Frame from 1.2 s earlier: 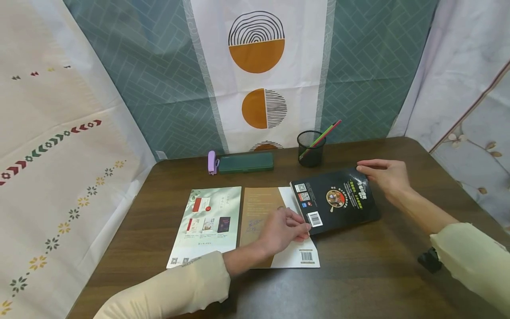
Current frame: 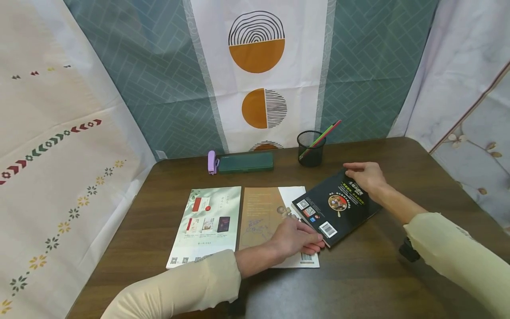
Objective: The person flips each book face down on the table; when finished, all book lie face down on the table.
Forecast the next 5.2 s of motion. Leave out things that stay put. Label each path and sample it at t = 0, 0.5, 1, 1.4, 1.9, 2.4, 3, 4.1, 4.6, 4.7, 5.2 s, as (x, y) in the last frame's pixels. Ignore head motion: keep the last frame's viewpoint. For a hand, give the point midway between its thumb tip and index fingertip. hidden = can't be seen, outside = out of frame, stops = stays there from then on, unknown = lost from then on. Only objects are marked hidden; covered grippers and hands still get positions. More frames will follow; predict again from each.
black book: (337, 207) (336, 209) (336, 209) (336, 209) (336, 209) (337, 209) (338, 214) (341, 217) (341, 218) (342, 218) (347, 222)
left hand: (321, 240) (313, 235) (297, 213) (295, 207) (304, 209) (305, 212) (306, 220) (313, 221) (315, 226) (316, 227) (321, 237)
right hand: (343, 168) (340, 169) (347, 177) (360, 190) (367, 201) (367, 202) (368, 199) (364, 212) stops

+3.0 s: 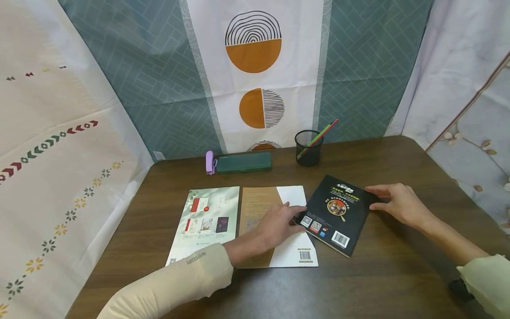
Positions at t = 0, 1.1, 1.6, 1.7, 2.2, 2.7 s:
black book: (335, 213) (339, 216) (339, 217) (340, 217) (345, 221) (347, 224)
left hand: (304, 219) (311, 220) (314, 225) (314, 227) (319, 237) (321, 244)
right hand: (366, 198) (362, 211) (361, 214) stops

